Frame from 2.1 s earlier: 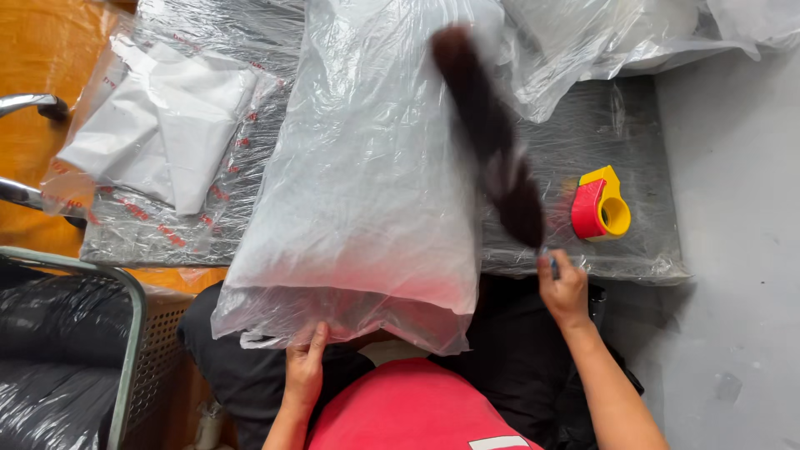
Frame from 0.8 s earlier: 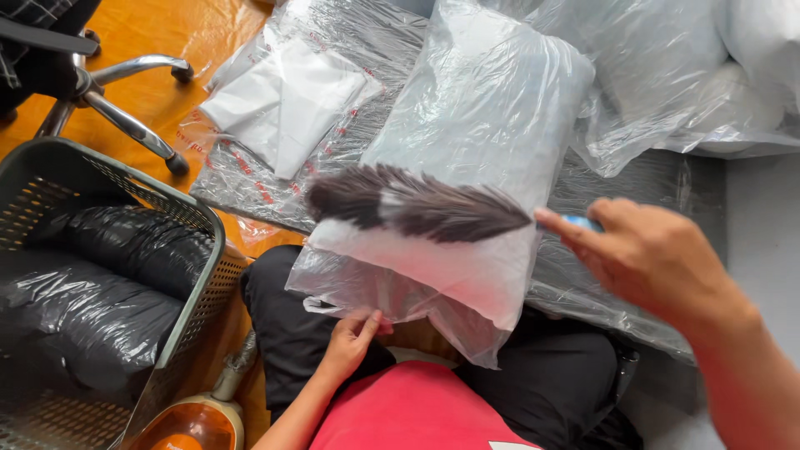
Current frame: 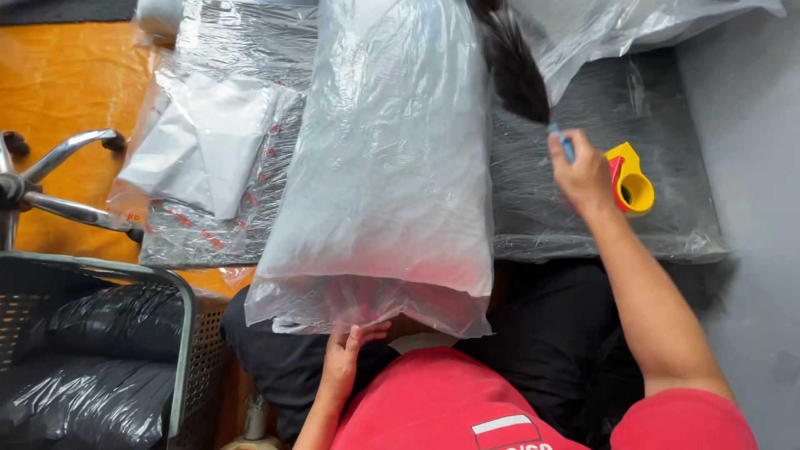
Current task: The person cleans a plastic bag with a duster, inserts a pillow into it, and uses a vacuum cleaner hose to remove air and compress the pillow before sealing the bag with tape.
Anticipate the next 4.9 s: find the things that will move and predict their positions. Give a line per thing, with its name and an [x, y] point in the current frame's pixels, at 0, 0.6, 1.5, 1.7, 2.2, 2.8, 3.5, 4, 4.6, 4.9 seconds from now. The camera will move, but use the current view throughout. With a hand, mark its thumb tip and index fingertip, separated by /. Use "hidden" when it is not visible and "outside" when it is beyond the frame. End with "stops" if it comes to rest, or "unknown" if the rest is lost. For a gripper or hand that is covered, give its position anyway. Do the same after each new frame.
brown feather duster with blue handle: [515, 65] [449, 276] [506, 150] [437, 187] [373, 312] [420, 103] [504, 92] [547, 74] [680, 76] [457, 275]
white pillow in clear plastic bag: [388, 156] [396, 157] [396, 156] [392, 177] [388, 166] [382, 179] [389, 170] [421, 126] [492, 137] [477, 152]
left hand: [356, 328]/[368, 316] [379, 312]/[393, 316] [377, 322]/[386, 335] [345, 324]/[360, 317] [355, 333]/[360, 323] [231, 326]/[235, 322] [287, 255]/[298, 249] [378, 218]/[347, 170] [534, 306]/[556, 272] [487, 327]/[499, 305]
right hand: [551, 139]/[560, 143] [550, 327]/[554, 320] [516, 251]/[512, 256] [522, 288]/[525, 275] [507, 320]/[506, 296] [536, 191]/[539, 164] [526, 226]/[514, 238] [472, 231]/[467, 224] [648, 209]/[678, 184] [594, 293]/[587, 261]

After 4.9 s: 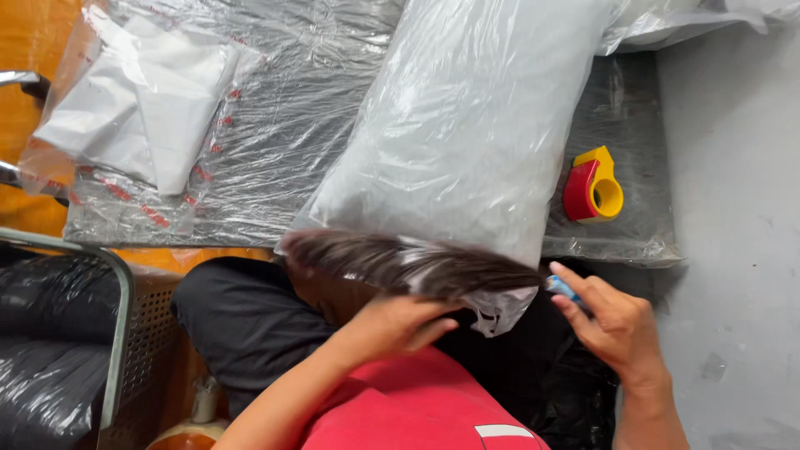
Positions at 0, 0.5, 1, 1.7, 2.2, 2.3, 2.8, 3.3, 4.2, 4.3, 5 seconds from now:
brown feather duster with blue handle: [425, 267] [416, 235] [514, 144] [527, 28] outside outside [582, 63] [531, 53] [549, 160] [617, 146] [647, 170]
white pillow in clear plastic bag: [465, 131] [465, 131] [465, 131] [465, 162] [467, 164] [467, 164] [467, 160] [398, 147] [402, 143] [398, 141] [400, 148]
left hand: [452, 327]/[466, 305] [341, 275]/[357, 280] [357, 273]/[352, 271] [379, 329]/[383, 328] [305, 272]/[316, 270] [288, 256]/[311, 256] [378, 237]/[377, 230] [285, 246]/[293, 227] [283, 252]/[301, 240] [281, 251]/[300, 243] [320, 254]/[316, 239]
right hand: [559, 295]/[557, 264] [534, 302]/[531, 276] [557, 282]/[564, 261] [624, 135]/[632, 122] [666, 20]/[682, 13] [700, 26]/[729, 31] [552, 188]/[555, 208] [523, 177]/[515, 166] [558, 253]/[558, 265] [600, 254]/[600, 257] [461, 262]/[480, 232]

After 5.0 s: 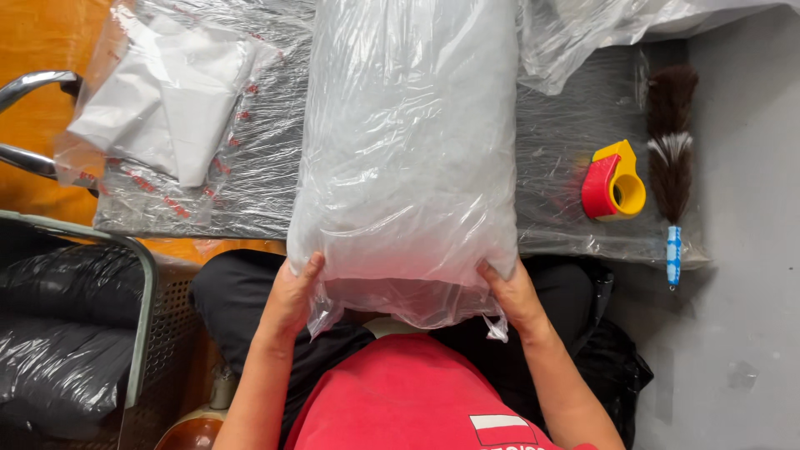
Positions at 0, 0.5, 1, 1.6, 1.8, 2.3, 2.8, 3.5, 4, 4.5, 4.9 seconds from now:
white pillow in clear plastic bag: [410, 144] [394, 86] [391, 124] [381, 143] [381, 143] [381, 143] [381, 143] [380, 137] [381, 136] [380, 132] [380, 128]
gray vacuum hose with tube nozzle: [205, 381] [205, 381] [205, 381] [205, 381] [205, 381] [205, 381] [492, 274] [539, 295] [490, 293] [497, 283] [495, 279]
left hand: [329, 248]/[326, 234] [308, 147]/[304, 145] [252, 203]/[256, 210] [290, 256]/[333, 264] [376, 266]/[395, 272] [421, 285]/[427, 288] [464, 262]/[467, 273] [464, 261]/[463, 261] [463, 257]/[461, 262] [474, 260]/[469, 256] [468, 255]/[463, 251]
right hand: [470, 259]/[491, 230] [472, 168]/[483, 156] [511, 233]/[510, 233] [526, 282]/[548, 268] [506, 269]/[534, 250] [492, 279]/[506, 276] [496, 298]/[495, 272] [527, 305]/[544, 285] [482, 298]/[496, 271] [486, 283]/[514, 242] [487, 278]/[501, 247]

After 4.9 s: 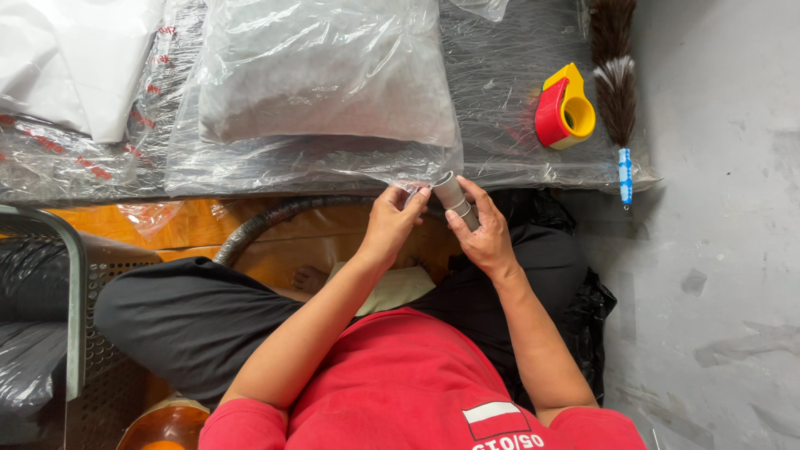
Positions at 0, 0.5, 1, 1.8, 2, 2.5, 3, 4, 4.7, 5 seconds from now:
left hand: [428, 189]/[423, 189] [436, 182]/[435, 184] [431, 191]/[415, 196] [437, 176]/[439, 175] [434, 176]/[440, 173] [442, 197]/[434, 185] [433, 174]/[437, 185] [443, 170]/[433, 182] [436, 171]/[436, 176] [436, 165]/[436, 182]

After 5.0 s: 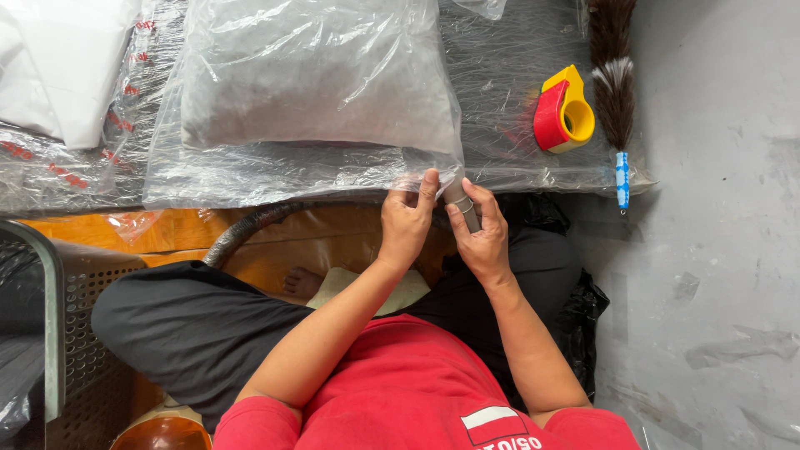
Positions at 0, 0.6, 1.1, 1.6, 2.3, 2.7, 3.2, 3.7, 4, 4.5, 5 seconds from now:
white pillow in clear plastic bag: [312, 67] [312, 67] [312, 66] [312, 69] [315, 60] [316, 53] [315, 52] [315, 51] [317, 44] stops
gray vacuum hose with tube nozzle: [461, 204] [462, 206] [463, 209] [464, 207] [447, 210] [449, 214] [447, 210] [443, 204] [443, 198] [446, 196] [438, 197]
left hand: [435, 173]/[435, 189] [433, 174]/[437, 185] [437, 172]/[437, 181] [436, 186]/[437, 195] [458, 238]/[464, 221] [448, 237]/[456, 225] [441, 229]/[421, 187] [435, 227]/[409, 183] [433, 224]/[418, 180] [444, 223]/[421, 168] [436, 221]/[427, 194]
right hand: [451, 207]/[464, 183] [451, 204]/[465, 181] [451, 207]/[465, 183] [456, 201]/[471, 175] [452, 180]/[451, 166] [454, 171]/[451, 165] [461, 182]/[455, 170] [453, 181]/[440, 176] [455, 187]/[451, 163] [459, 192]/[456, 170] [460, 170]/[450, 159]

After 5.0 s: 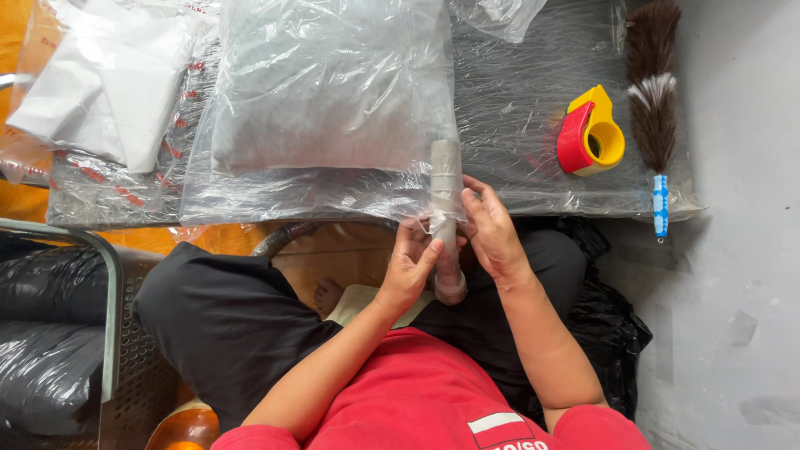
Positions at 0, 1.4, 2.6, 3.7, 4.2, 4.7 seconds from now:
white pillow in clear plastic bag: [334, 81] [320, 84] [339, 67] hidden hidden [350, 134]
gray vacuum hose with tube nozzle: [445, 220] [425, 224] [435, 212] hidden hidden [222, 310]
left hand: [441, 244]/[434, 217] [416, 231]/[434, 227] [392, 260]/[397, 262] outside outside outside
right hand: [468, 194]/[461, 182] [398, 189]/[397, 213] [417, 201]/[416, 206] unknown

